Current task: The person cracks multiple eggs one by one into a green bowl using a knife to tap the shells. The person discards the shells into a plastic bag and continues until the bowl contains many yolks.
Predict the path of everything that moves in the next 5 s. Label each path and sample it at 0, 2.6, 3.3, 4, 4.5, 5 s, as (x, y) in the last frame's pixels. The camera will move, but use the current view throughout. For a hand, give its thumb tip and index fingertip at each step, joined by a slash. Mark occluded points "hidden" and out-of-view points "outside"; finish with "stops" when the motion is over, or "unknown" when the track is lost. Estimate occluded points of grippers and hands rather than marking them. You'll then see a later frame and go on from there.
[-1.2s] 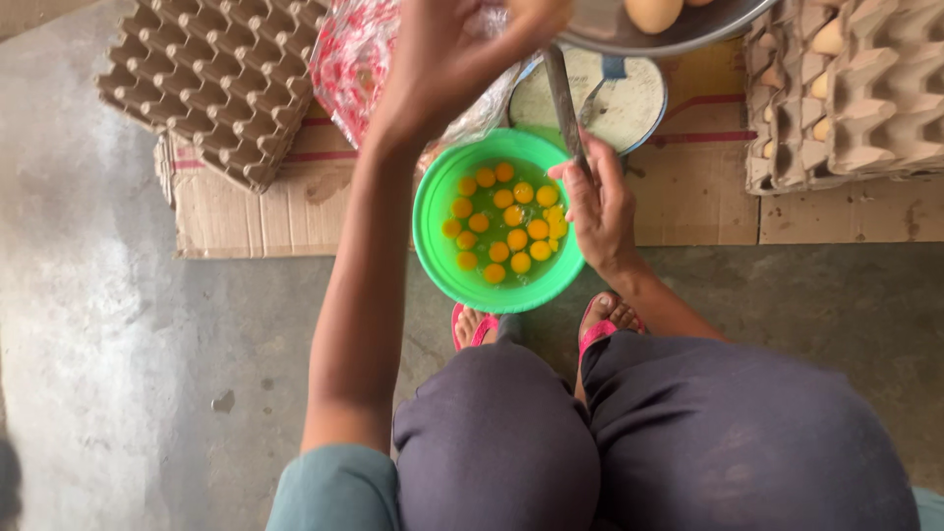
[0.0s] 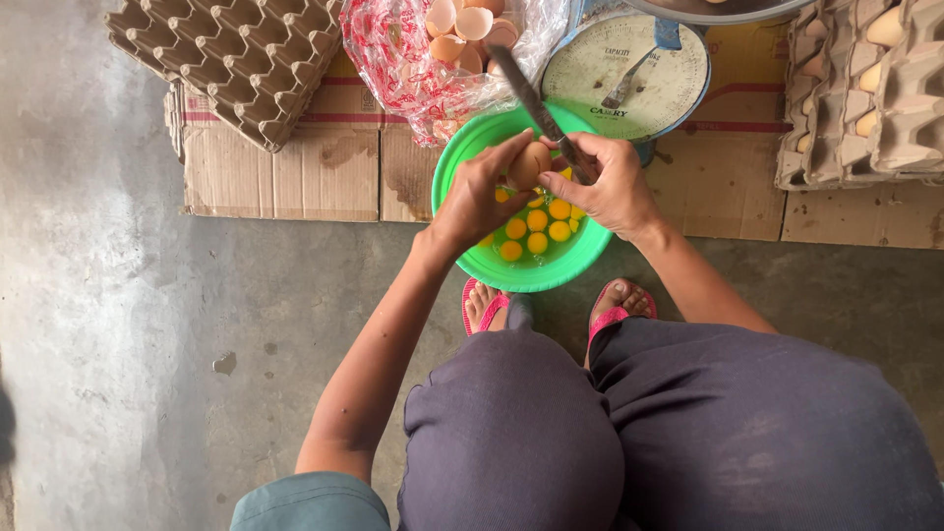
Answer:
knife: (543, 118) (581, 129) (514, 122) (537, 121) (548, 121) (571, 136)
brown egg: hidden hidden (512, 138) (533, 158) (538, 161) (525, 162)
left hand: (531, 198)/(529, 130) outside (516, 168)/(509, 115) (532, 161)/(532, 138) (543, 175)/(535, 135) (538, 176)/(541, 135)
right hand: (544, 179)/(544, 144) (566, 167)/(570, 131) (548, 170)/(535, 123) (543, 182)/(550, 153) (553, 179)/(552, 138) (577, 193)/(581, 157)

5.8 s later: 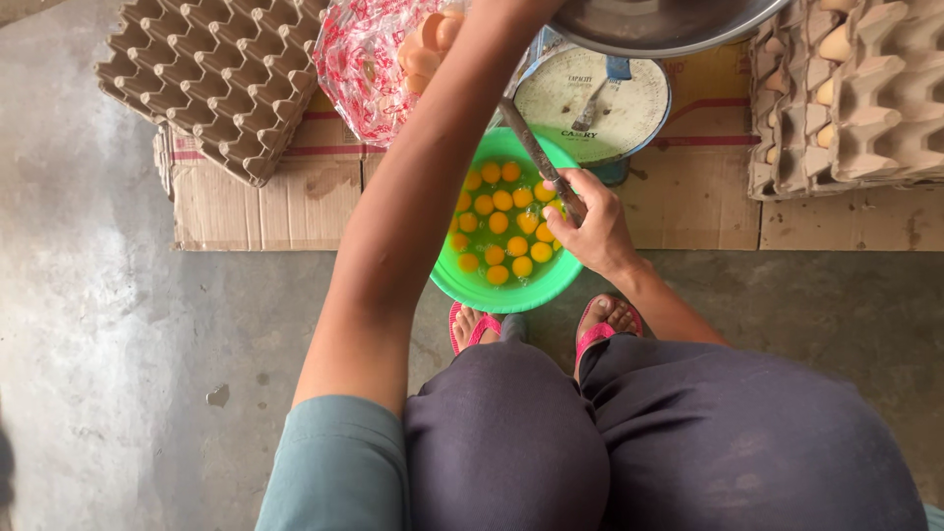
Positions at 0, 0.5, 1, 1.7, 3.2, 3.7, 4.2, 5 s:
knife: (538, 156) (527, 124) (505, 139) (509, 153) (555, 159) (561, 152) (488, 155) (502, 166)
pale egg: hidden (471, 141) (495, 163) (507, 197) hidden hidden hidden hidden
brown egg: hidden hidden hidden hidden hidden outside (489, 163) (511, 199)
right hand: (548, 208)/(551, 178) (550, 178)/(548, 131) (534, 186)/(535, 137) (516, 215)/(517, 183) (552, 210)/(559, 173) (559, 188)/(563, 168) (532, 197)/(517, 152) (521, 219)/(523, 188)

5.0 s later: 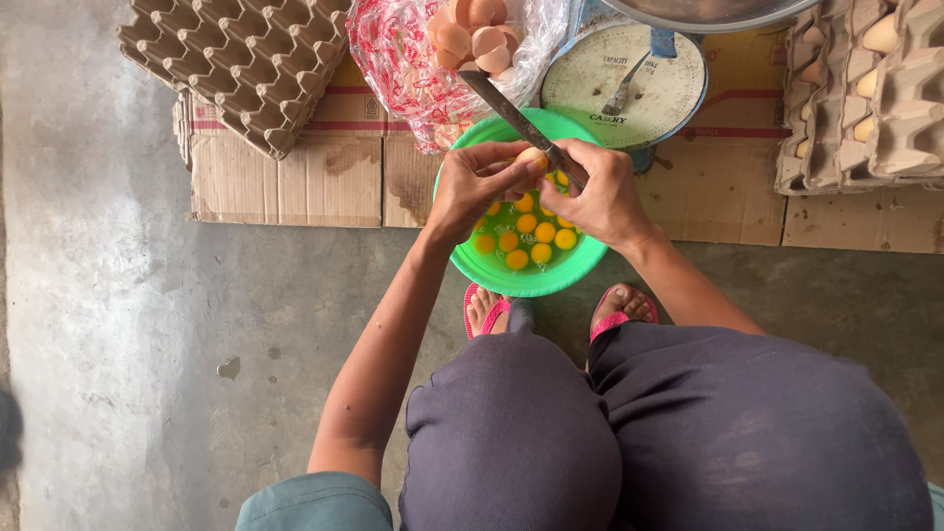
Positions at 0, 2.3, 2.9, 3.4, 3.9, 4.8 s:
knife: (525, 128) (573, 118) (504, 134) (519, 136) (531, 142) (564, 127)
brown egg: hidden outside (501, 144) (522, 173) (533, 175) (531, 158)
left hand: (530, 163)/(532, 151) (560, 11)/outside (503, 171)/(494, 126) (518, 175)/(525, 155) (530, 176)/(532, 158) (534, 184)/(537, 131)
right hand: (541, 184)/(545, 152) (582, 157)/(581, 134) (540, 173)/(523, 131) (529, 190)/(536, 162) (545, 191)/(543, 167) (564, 184)/(562, 157)

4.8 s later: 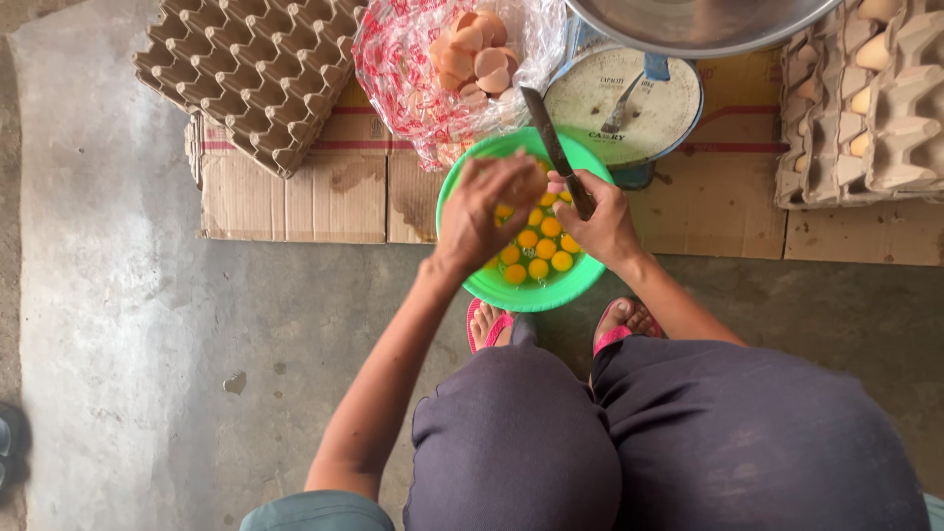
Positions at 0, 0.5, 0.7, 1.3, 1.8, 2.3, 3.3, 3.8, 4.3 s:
knife: (555, 149) (566, 141) (571, 155) (560, 112) (552, 113) (544, 139) (569, 148) (586, 167) (579, 149)
brown egg: hidden hidden hidden (510, 130) (525, 145) (536, 181) (507, 108) hidden hidden
right hand: (557, 204)/(554, 178) (567, 195)/(566, 164) (572, 200)/(571, 169) (582, 167)/(584, 119) (570, 164)/(577, 110) (545, 200)/(548, 164) (575, 197)/(580, 157) (587, 200)/(592, 160) (584, 190)/(591, 157)

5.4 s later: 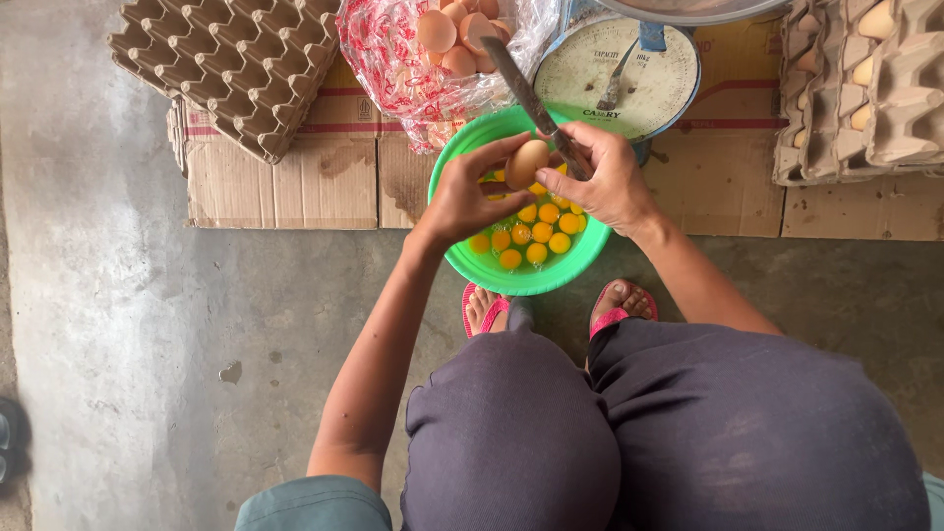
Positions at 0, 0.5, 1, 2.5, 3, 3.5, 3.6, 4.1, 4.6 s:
knife: (535, 111) (536, 116) (530, 136) (568, 125) (575, 105) (516, 121) (519, 122) (525, 121) (526, 128)
brown egg: hidden hidden hidden hidden outside (502, 136) (506, 140) (520, 173) (522, 175)
left hand: (529, 195)/(529, 133) (518, 195)/(525, 130) (501, 177)/(507, 166) unknown
right hand: (540, 176)/(540, 139) (551, 178)/(543, 143) (552, 183)/(553, 147) (565, 190)/(574, 147) (588, 150)/(584, 119) (548, 167)/(534, 120) (555, 172)/(541, 123) (534, 188)/(537, 149) (547, 181)/(544, 151)

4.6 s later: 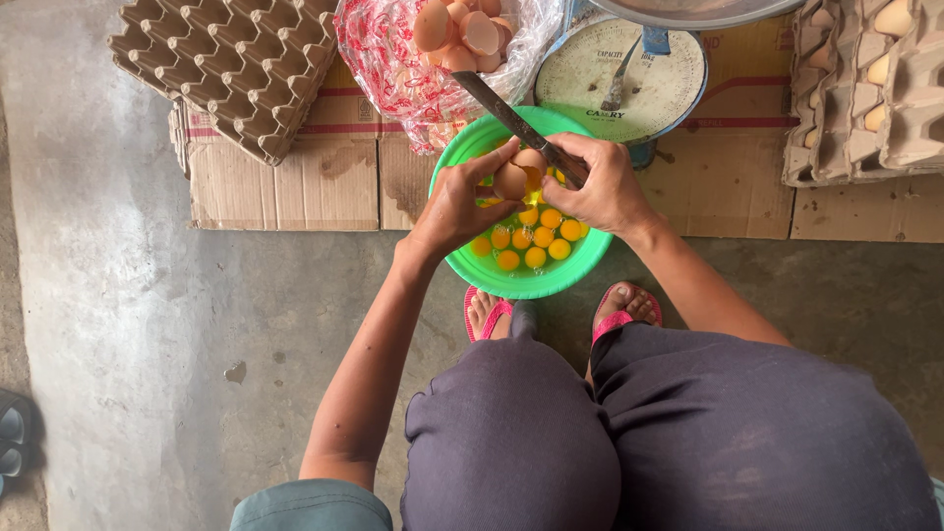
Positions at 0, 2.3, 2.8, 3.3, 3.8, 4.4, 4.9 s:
knife: (521, 127) (557, 110) (505, 117) (536, 114) (565, 111) (587, 197) (575, 204)
brown egg: hidden hidden (492, 129) (507, 137) (494, 140) (473, 155) (476, 155)
right hand: (542, 180)/(540, 149) (572, 148)/(565, 117) (556, 160)/(541, 112) (560, 164)/(545, 119) (586, 143)/(586, 90) (608, 210)/(596, 190) (597, 214)/(585, 196)

